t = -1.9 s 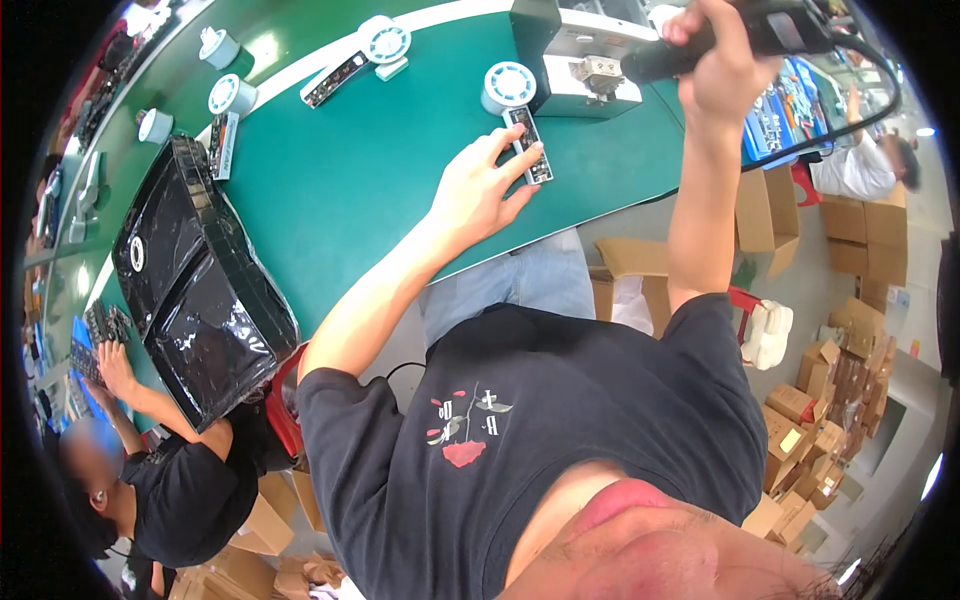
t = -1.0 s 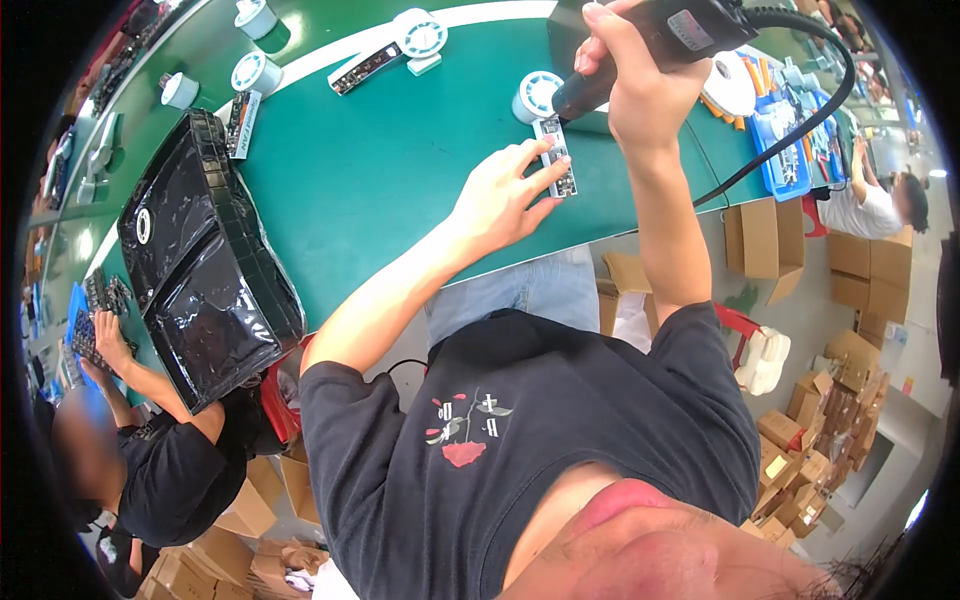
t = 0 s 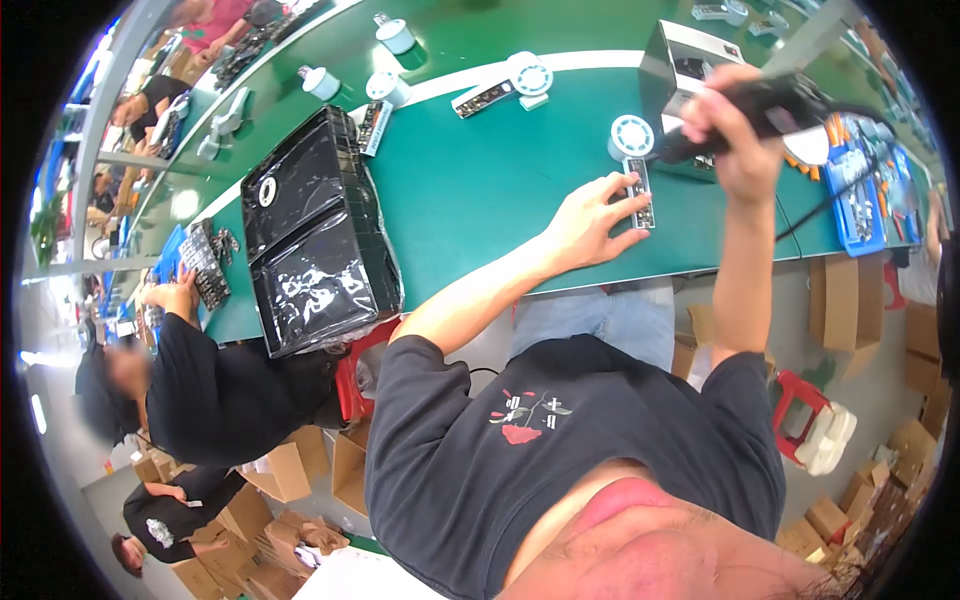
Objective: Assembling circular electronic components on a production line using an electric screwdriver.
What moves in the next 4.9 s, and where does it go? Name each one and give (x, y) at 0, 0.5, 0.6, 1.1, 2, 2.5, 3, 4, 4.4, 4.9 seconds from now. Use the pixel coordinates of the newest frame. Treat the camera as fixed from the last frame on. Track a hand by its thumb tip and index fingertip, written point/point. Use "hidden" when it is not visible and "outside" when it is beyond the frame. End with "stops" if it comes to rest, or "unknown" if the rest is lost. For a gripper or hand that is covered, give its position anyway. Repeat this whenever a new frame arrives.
black electric screwdriver: (742, 117) (755, 253) (756, 251) (750, 252) (748, 250) (753, 256) (756, 258) (764, 243) (810, 145) (785, 129)
light blue handheld fan: (636, 165) (636, 165) (640, 166) (641, 166) (543, 35) (444, 22) outside outside outside hidden
light blue handheld fan: (318, 81) (318, 81) (318, 81) (318, 81) (318, 81) (318, 81) (318, 81) (621, 182) (666, 202) (656, 193)
left hand: (639, 234)/(645, 199) (655, 191)/(644, 167) (659, 190)/(646, 166) (656, 192)/(620, 161) (523, 55)/(509, 25) (425, 34)/(422, 27) (477, 6)/outside (553, 164)/(598, 158) (625, 217)/(656, 167) (650, 224)/(654, 151)
right hand: (708, 97)/(708, 80) (768, 216)/(760, 219) (766, 215)/(759, 217) (747, 222)/(745, 220) (744, 219)/(742, 217) (755, 220)/(753, 221) (757, 222)/(754, 223) (765, 207)/(763, 205) (820, 84)/(824, 95) (766, 77)/(768, 90)

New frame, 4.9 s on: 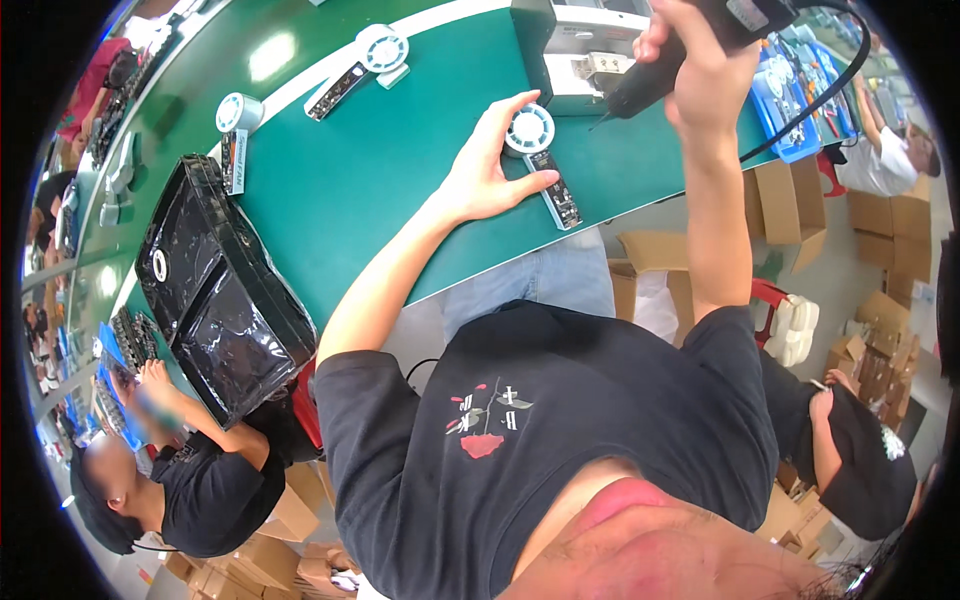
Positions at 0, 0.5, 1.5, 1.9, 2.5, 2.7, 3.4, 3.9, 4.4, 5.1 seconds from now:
black electric screwdriver: (698, 48) (663, 66) (671, 43) (720, 106) (693, 63) (725, 111) (702, 123) (684, 122) (717, 70) (706, 121)
light blue handheld fan: (542, 160) (539, 160) (518, 135) stops
left hand: (549, 179)/(536, 97) (552, 177)/(534, 94) (531, 143)/(489, 77) (544, 158)/(499, 79) (546, 157)/(500, 81) (544, 158)/(505, 80) (547, 161)/(509, 82) (549, 160)/(509, 85) (553, 162)/(514, 85) (544, 164)/(503, 84)
right hand: outside/(669, 4) (611, 20)/(623, 20) outside (693, 50)/(694, 52) outside/(686, 6) (698, 61)/(696, 63) (665, 81)/(663, 82) (647, 89)/(666, 75) (727, 21)/(715, 15) (667, 87)/(664, 79)

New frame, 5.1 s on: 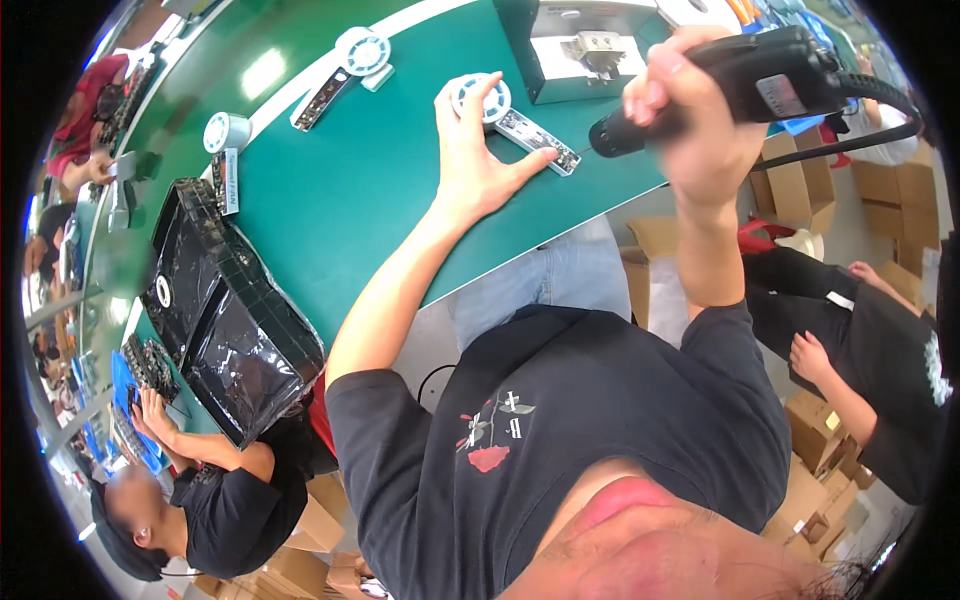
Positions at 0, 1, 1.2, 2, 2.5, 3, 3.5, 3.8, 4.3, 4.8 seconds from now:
black electric screwdriver: (717, 93) (706, 132) (704, 124) (677, 33) (584, 30) (576, 36) (737, 104) (695, 144) (682, 152) (690, 154)
light blue handheld fan: (511, 124) (518, 125) (518, 125) (520, 124) (526, 123) (527, 126) (516, 120) (477, 98) (301, 1) outside
left hand: (548, 154)/(498, 73) (552, 157)/(502, 74) (551, 155)/(501, 74) (547, 148)/(480, 64) (553, 145)/(484, 59) (555, 146)/(490, 63) (560, 161)/(534, 99) (536, 124)/(514, 112) (271, 30)/(283, 23) (235, 134)/(233, 78)
right hand: (672, 59)/(667, 51) (647, 105)/(653, 87) (636, 107)/(648, 95) outside outside (495, 9)/(517, 5) (741, 75)/(724, 45) (684, 110)/(679, 106) (663, 120)/(661, 122) (670, 121)/(667, 122)

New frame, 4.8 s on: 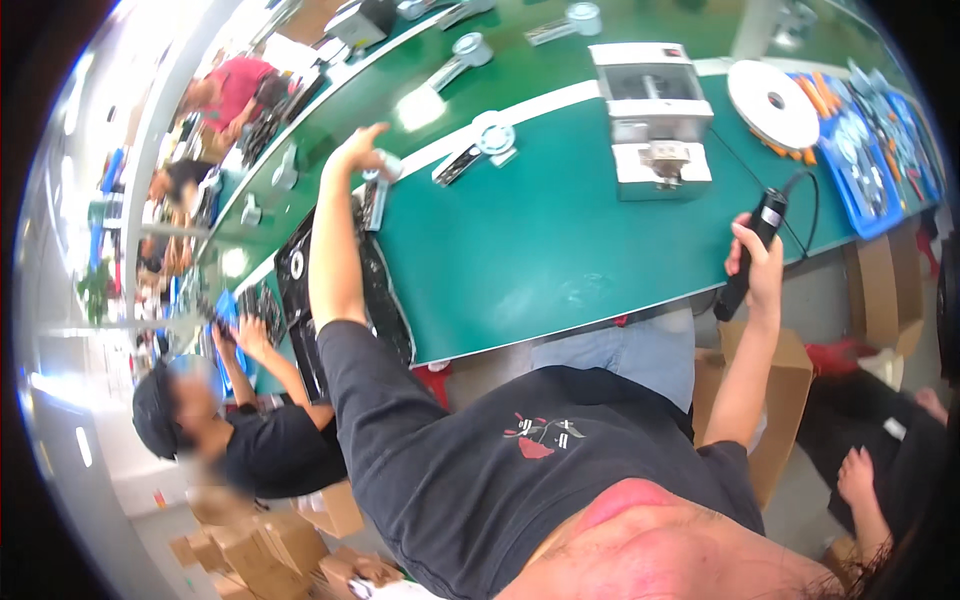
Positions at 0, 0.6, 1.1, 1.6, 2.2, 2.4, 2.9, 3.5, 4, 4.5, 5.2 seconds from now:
light blue handheld fan: (377, 183) (561, 229) (602, 243) stops
left hand: (383, 174)/(386, 126) (560, 198)/(541, 173) (587, 224)/(592, 179) (590, 252)/(588, 183) stops

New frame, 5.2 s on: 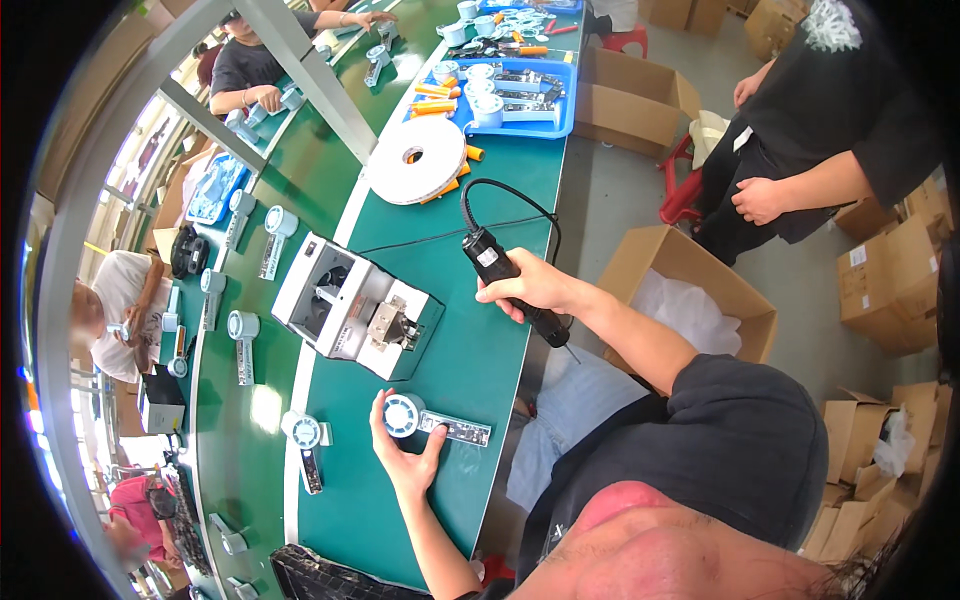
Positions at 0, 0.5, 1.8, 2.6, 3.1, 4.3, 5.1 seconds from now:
black electric screwdriver: (514, 286) (515, 287) (515, 286) (511, 290) (512, 233) (354, 373) (351, 264)
light blue handheld fan: (429, 421) (429, 421) (432, 421) (435, 424) (436, 411) (437, 408) (418, 399)
left hand: (442, 427)/(381, 391) (443, 428)/(380, 392) (444, 425)/(379, 394) (445, 425)/(384, 396) (455, 417)/(387, 382) (456, 410)/(384, 380) (434, 398)/(364, 384)
right hand: (479, 297)/(492, 297) (480, 297)/(488, 297) (480, 297)/(490, 298) (482, 299)/(488, 298) (473, 216)/(471, 221) (323, 388)/(323, 376) (281, 246)/(295, 251)

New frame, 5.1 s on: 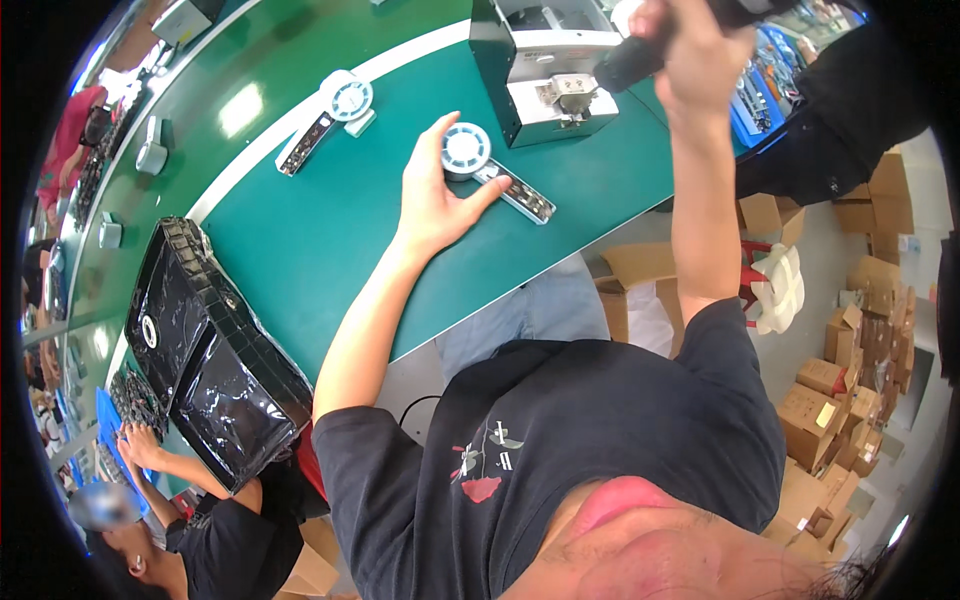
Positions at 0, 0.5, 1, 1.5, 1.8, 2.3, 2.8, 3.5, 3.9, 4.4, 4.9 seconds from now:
black electric screwdriver: (678, 36) (675, 138) (657, 152) (659, 155) (661, 157) (654, 166) (685, 34) (667, 130) stops
right hand: outside (649, 97)/(644, 94) (611, 121)/(614, 108) (616, 123)/(617, 107) (626, 128)/(624, 112) (572, 157)/(602, 140) outside (639, 98)/(634, 89) (635, 103)/(634, 91) (628, 107)/(630, 95) (635, 169)/(634, 135)

